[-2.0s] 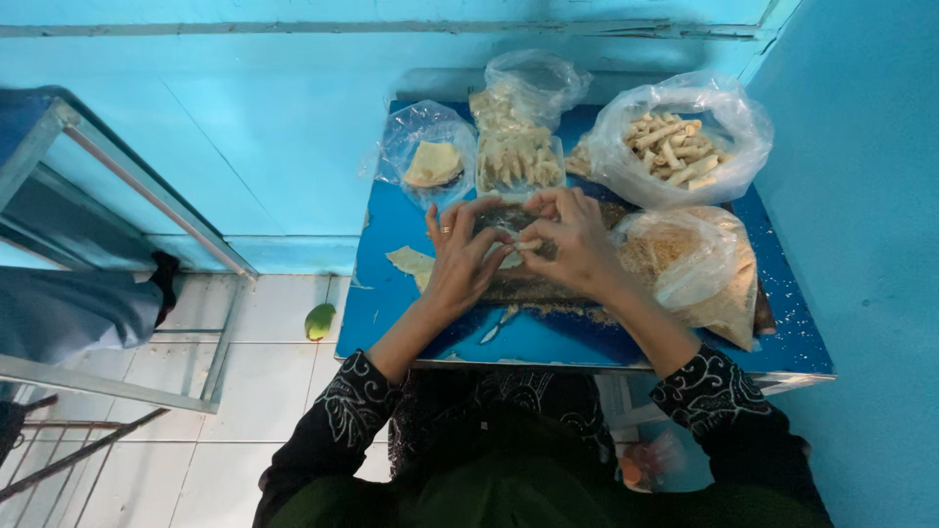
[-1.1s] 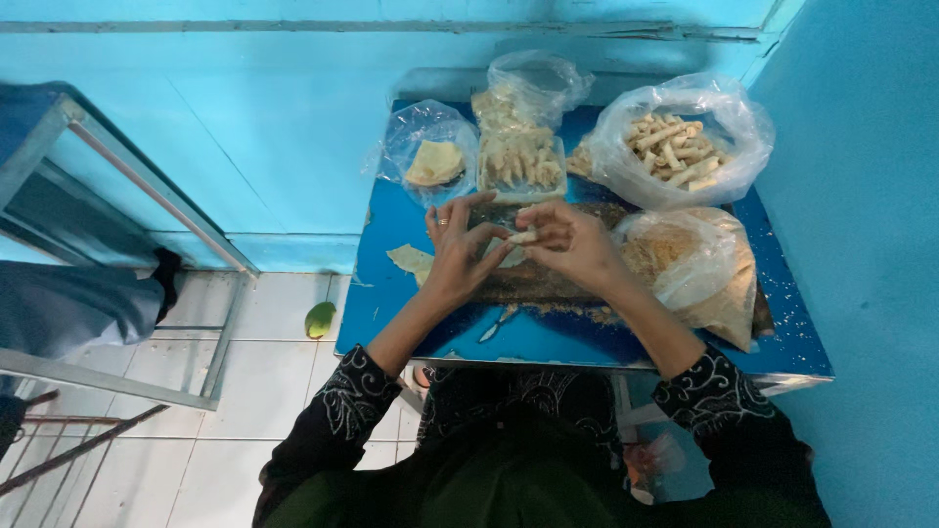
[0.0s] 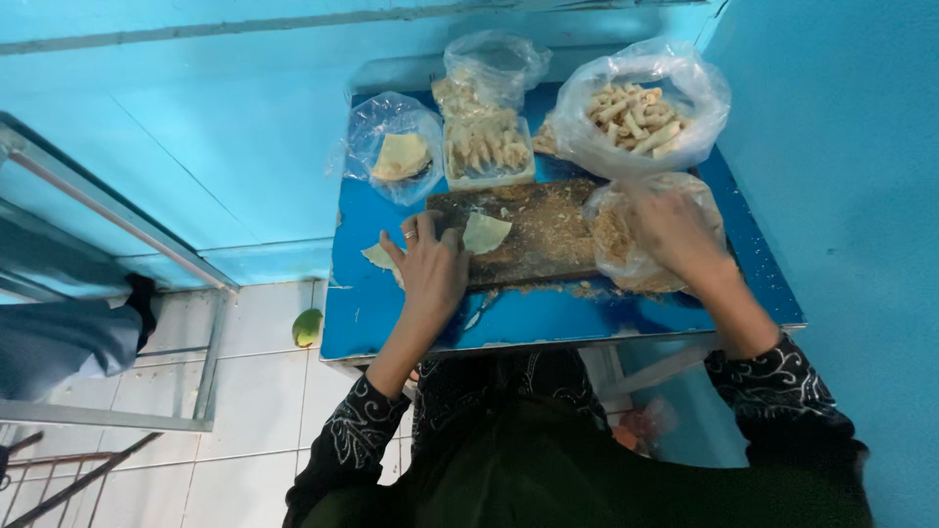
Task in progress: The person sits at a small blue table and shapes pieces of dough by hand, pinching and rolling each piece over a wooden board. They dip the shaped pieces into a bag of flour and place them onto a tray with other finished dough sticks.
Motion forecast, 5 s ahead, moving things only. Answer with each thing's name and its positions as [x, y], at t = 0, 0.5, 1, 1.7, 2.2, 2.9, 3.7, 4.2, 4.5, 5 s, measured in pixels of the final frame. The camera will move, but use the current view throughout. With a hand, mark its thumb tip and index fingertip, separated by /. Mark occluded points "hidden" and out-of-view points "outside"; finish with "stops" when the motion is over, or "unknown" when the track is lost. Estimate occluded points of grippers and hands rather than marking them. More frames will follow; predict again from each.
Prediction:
left hand: [464, 255]/[454, 245] [462, 238]/[457, 227] [460, 231]/[450, 210] [472, 232]/[467, 207] [469, 238]/[462, 233] [473, 242]/[467, 238] [473, 240]/[469, 236] [476, 250]/[470, 242] [472, 247]/[467, 239] [471, 243]/[465, 237]
right hand: [630, 212]/[622, 179] [627, 208]/[620, 188] [471, 243]/[465, 228] [500, 222]/[509, 216] [496, 229]/[491, 218] [493, 240]/[493, 233] [498, 243]/[499, 233] [492, 250]/[499, 241] [486, 249]/[490, 238] [486, 239]/[492, 230]

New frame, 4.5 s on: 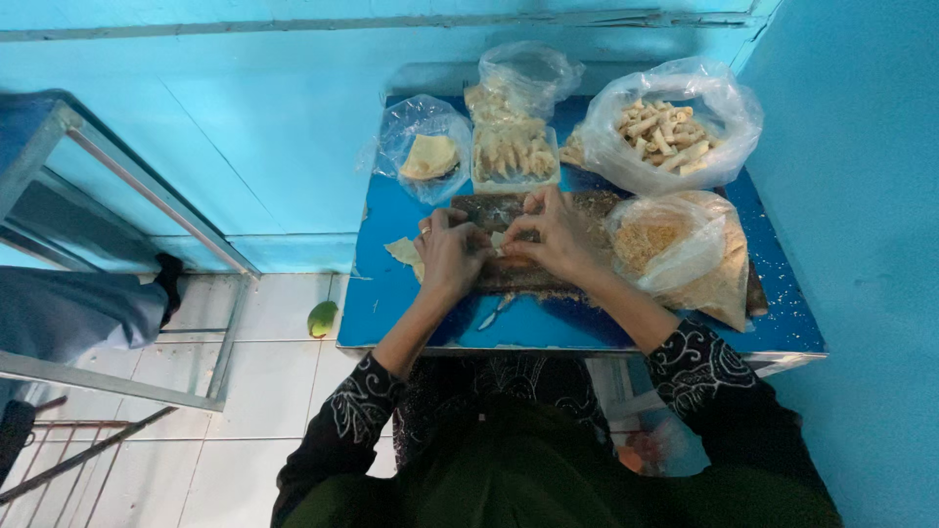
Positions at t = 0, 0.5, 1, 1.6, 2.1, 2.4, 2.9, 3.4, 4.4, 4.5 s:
right hand: [504, 254]/[510, 244] [505, 244]/[512, 236] [505, 242]/[506, 234] [546, 218]/[530, 220] [521, 236]/[505, 225] [511, 250]/[517, 240] [512, 256]/[518, 244] [506, 241]/[514, 234] [517, 247]/[509, 246] [516, 245]/[508, 249]

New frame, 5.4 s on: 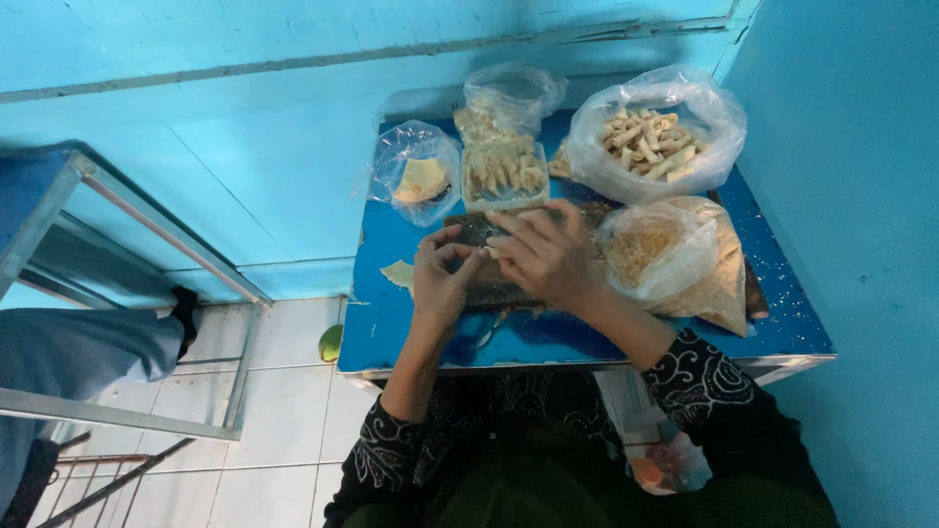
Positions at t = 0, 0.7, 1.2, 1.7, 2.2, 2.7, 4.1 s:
thin pale dough wrapper: [496, 252] [505, 243] [497, 246] [474, 239] [449, 241] [457, 253] [488, 261]
left hand: [485, 255]/[479, 257] [491, 253]/[484, 243] [486, 252]/[478, 245] [457, 250]/[454, 246] [435, 250]/[435, 236] [448, 263]/[440, 243] [472, 269]/[471, 258]
right hand: [498, 250]/[498, 238] [502, 252]/[499, 222] [502, 247]/[496, 204] [529, 212]/[519, 194] [522, 198]/[525, 185] [523, 204]/[527, 195] [488, 275]/[475, 236]

